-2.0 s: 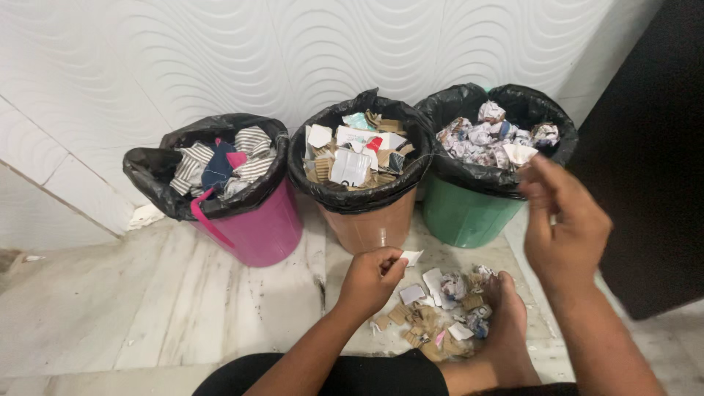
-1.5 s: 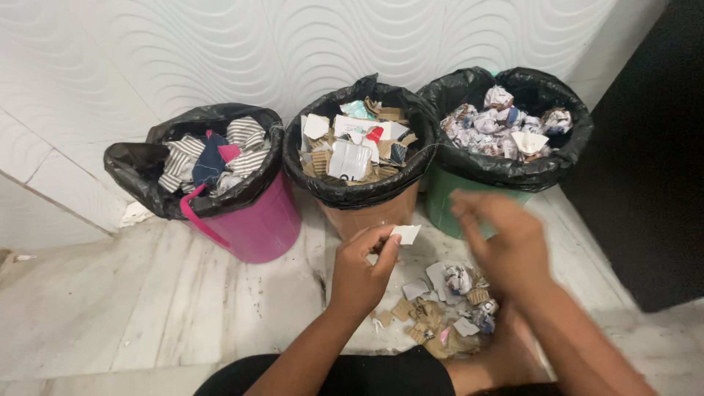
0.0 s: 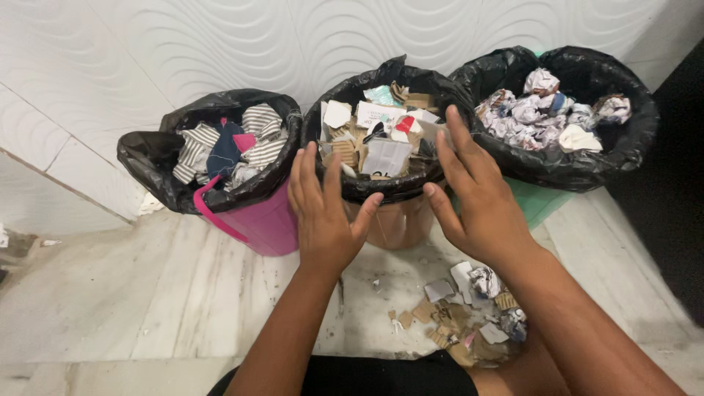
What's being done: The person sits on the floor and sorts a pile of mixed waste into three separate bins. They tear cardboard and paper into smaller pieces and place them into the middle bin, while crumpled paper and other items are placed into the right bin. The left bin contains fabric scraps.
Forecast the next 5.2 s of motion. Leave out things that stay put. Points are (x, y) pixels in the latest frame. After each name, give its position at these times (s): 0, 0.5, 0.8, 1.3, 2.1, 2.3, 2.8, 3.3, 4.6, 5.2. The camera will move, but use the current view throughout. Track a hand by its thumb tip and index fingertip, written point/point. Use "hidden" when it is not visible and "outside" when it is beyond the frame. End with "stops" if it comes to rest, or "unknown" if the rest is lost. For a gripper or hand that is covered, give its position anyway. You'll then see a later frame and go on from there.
white square cardboard piece: (425, 118) (437, 158) stops
left hand: (377, 197)/(335, 154) (432, 271)/(441, 254) (576, 345)/(593, 328) (602, 384)/(601, 369) (540, 386)/(523, 378) outside (455, 372)/(438, 364) (460, 374)/(435, 361) (458, 367)/(453, 388) outside
right hand: (428, 186)/(441, 128) (450, 217)/(487, 152) (428, 311)/(436, 252) (423, 321)/(423, 261) (420, 333)/(417, 280) (472, 297)/(477, 256) (480, 352)/(481, 283) (482, 361)/(484, 282) (468, 363)/(455, 362) (447, 358)/(441, 353)

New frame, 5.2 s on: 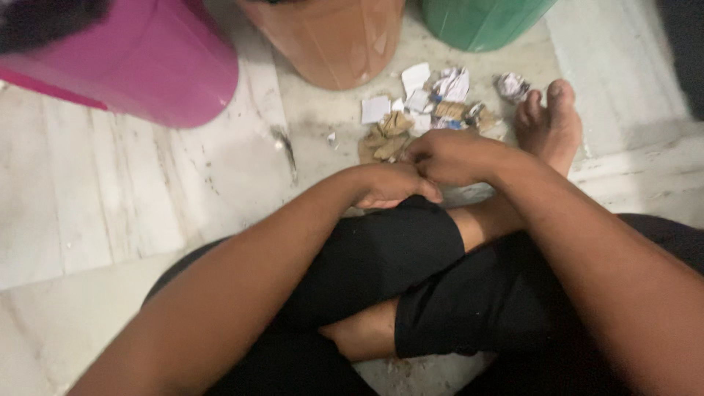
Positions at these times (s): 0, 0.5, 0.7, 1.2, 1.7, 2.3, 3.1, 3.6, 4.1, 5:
crumpled paper ball: (512, 86) (503, 48) (492, 61) (468, 39) hidden hidden hidden hidden hidden hidden
crumpled white paper ball: (451, 84) (451, 84) (451, 84) (451, 84) (451, 84) (440, 62) outside hidden hidden hidden
crumpled blue and white paper: (440, 103) (440, 103) (440, 103) (440, 103) (440, 103) (440, 103) (440, 103) (440, 103) (440, 103) (430, 44)
left hand: (437, 202)/(444, 205) (400, 138)/(408, 136) (383, 113)/(385, 116) (381, 92)/(382, 90) (379, 89)/(378, 90) (375, 81)/(374, 82) (370, 63)/(365, 34) (360, 72)/(359, 46) (370, 77)/(370, 79) (389, 90)/(398, 72)
right hand: (418, 170)/(413, 167) (494, 69)/(503, 38) (500, 75)/(501, 60) (497, 28)/(481, 34) outside (441, 82)/(436, 49) (411, 17)/outside outside (451, 69)/(450, 62) (438, 56)/(431, 31)

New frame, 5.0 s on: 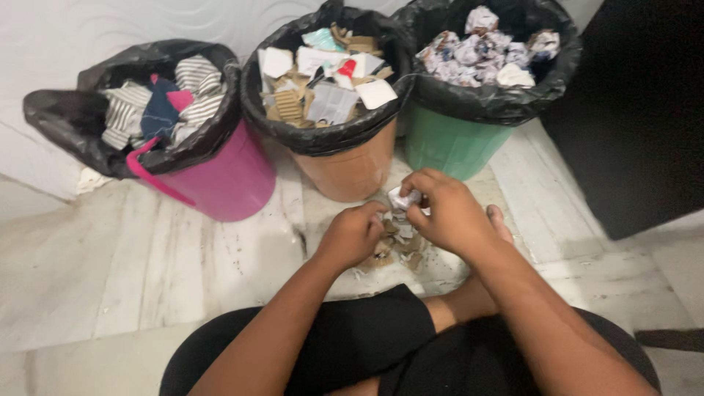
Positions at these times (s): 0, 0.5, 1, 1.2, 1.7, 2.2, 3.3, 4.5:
crumpled blue and white paper: (405, 199) (450, 142) (503, 60) hidden hidden hidden hidden hidden
left hand: (378, 222)/(385, 210) (371, 220)/(377, 209) (384, 221)/(388, 211) (383, 221)/(387, 210) (380, 221)/(381, 216) (380, 220)/(376, 217) (368, 229)/(370, 221) (390, 225)/(395, 213)
right hand: (410, 207)/(405, 192) (455, 160)/(459, 144) (521, 85)/(519, 74) (485, 135)/(482, 119) (445, 168)/(442, 159) (430, 203)/(430, 196) (405, 226)/(402, 203) (397, 226)/(406, 210)

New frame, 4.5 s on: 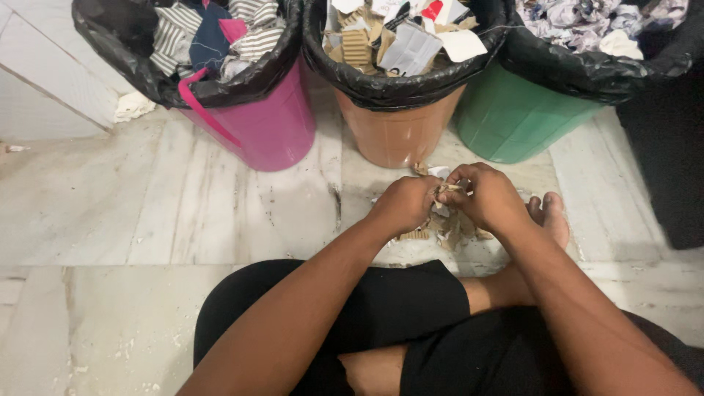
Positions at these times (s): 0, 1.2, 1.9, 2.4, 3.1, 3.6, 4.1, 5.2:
handful of brown cardboard scraps: (443, 189) (440, 178) outside (382, 6) stops
bunch of white and brown cardboard scraps: hidden hidden (434, 209) (434, 209) (434, 209) (418, 205) (431, 187) (429, 181)
left hand: (433, 197)/(440, 186) (443, 186)/(447, 180) outside outside (383, 249)/(371, 190) (410, 226)/(405, 202) (422, 202)/(423, 161) (420, 183)/(426, 165)
right hand: (441, 199)/(453, 184) (446, 186)/(455, 165) (442, 247)/(462, 242) (455, 268)/(453, 260) (469, 223)/(493, 186) (416, 242)/(420, 195) (439, 204)/(435, 170) (443, 180)/(441, 166)

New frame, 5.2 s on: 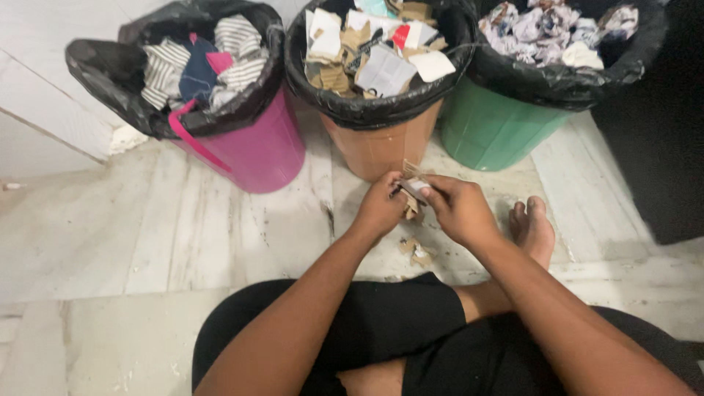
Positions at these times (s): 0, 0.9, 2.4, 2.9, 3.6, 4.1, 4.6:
bunch of white and brown cardboard scraps: (412, 191) (419, 184) (416, 190) (419, 191) outside (426, 38) (426, 38)
left hand: (404, 194)/(409, 176) (406, 170)/(421, 177) (421, 196)/(417, 179) (413, 190)/(410, 171) (401, 167)/(397, 175) (393, 199)/(393, 197) (443, 287)/(432, 278)
right hand: (424, 190)/(422, 177) (431, 182)/(429, 179) (421, 204)/(423, 160) (423, 200)/(423, 174) outside (467, 171)/(466, 159) (461, 238)/(466, 240)

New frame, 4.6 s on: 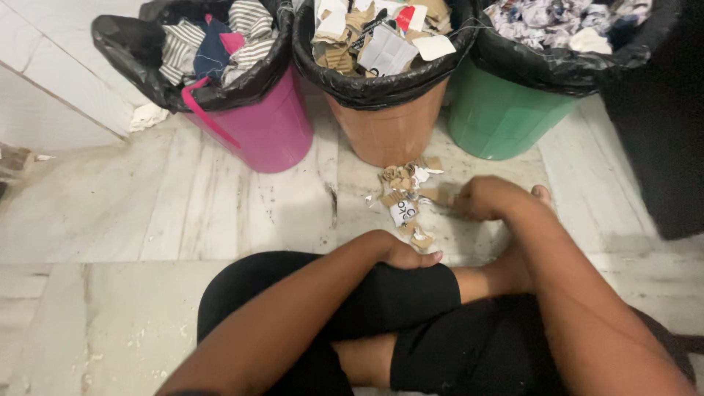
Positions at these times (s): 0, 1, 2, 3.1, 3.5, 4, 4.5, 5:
left hand: (442, 257)/(432, 252) (480, 263)/(471, 246) (356, 336)/(348, 330) (328, 277)/(308, 265) (330, 277)/(307, 264) (333, 277)/(314, 277) (353, 275)/(336, 266) (372, 191)/(355, 183)
right hand: (462, 211)/(467, 214) (467, 191)/(481, 208) (465, 343)/(462, 317) (418, 222)/(432, 222) (410, 235)/(413, 232) (400, 246)/(397, 235) (421, 194)/(421, 188) (427, 237)/(422, 227)

